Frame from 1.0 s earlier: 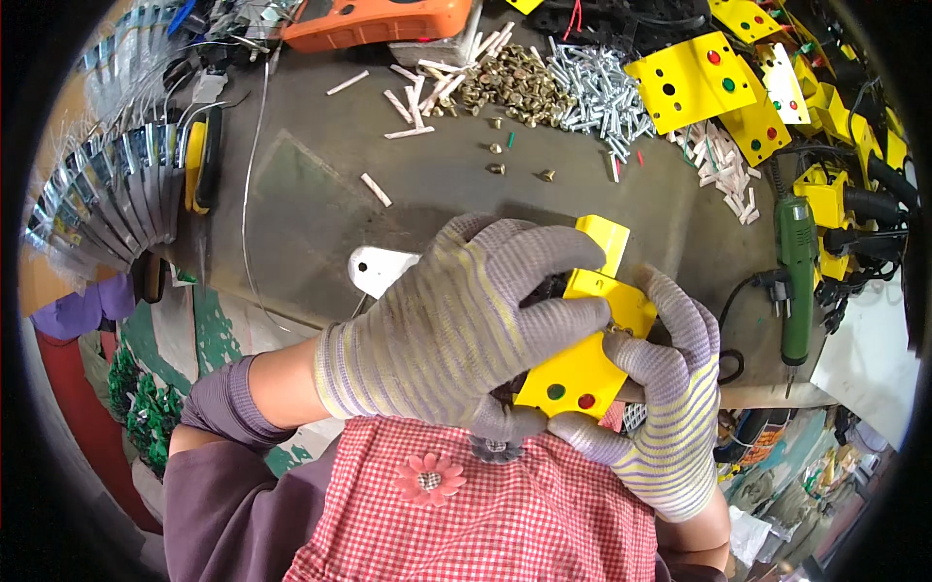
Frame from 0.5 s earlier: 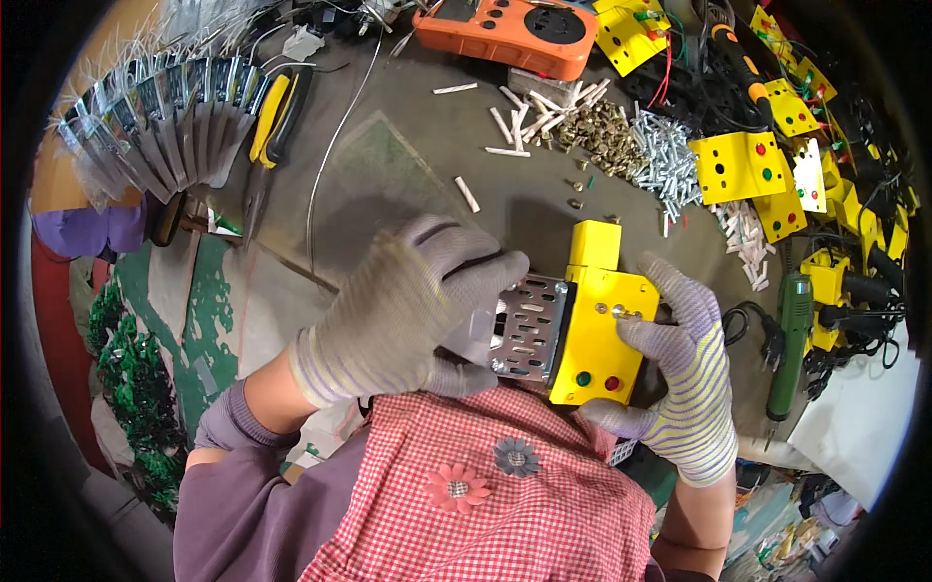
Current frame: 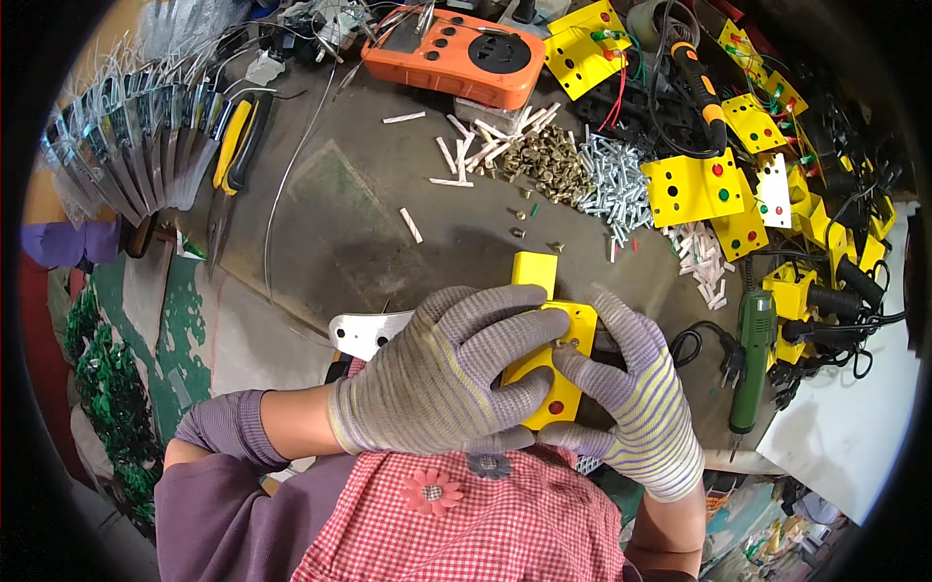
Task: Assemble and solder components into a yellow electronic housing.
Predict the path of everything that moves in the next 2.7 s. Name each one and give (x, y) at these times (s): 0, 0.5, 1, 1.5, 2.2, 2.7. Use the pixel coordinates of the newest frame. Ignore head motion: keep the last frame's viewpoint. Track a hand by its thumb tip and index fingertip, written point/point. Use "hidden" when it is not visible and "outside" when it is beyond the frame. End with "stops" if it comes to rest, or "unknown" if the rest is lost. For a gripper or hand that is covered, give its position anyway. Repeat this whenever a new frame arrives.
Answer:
yellow housing assembly with metal plate: (553, 361) (529, 350) (516, 343) (545, 350) (558, 343) (554, 346)
green electric screwdriver: (753, 355) (753, 355) (753, 355) (784, 355) (757, 306) (806, 407)
left hand: (518, 430)/(536, 381) (495, 421)/(536, 365) (490, 408)/(520, 354) (516, 413)/(570, 352) (526, 416)/(576, 353) (529, 421)/(583, 350)
right hand: (545, 439)/(557, 355) (535, 416)/(554, 334) (546, 423)/(562, 338) (753, 412)/(792, 376) (797, 370)/(766, 135) unknown

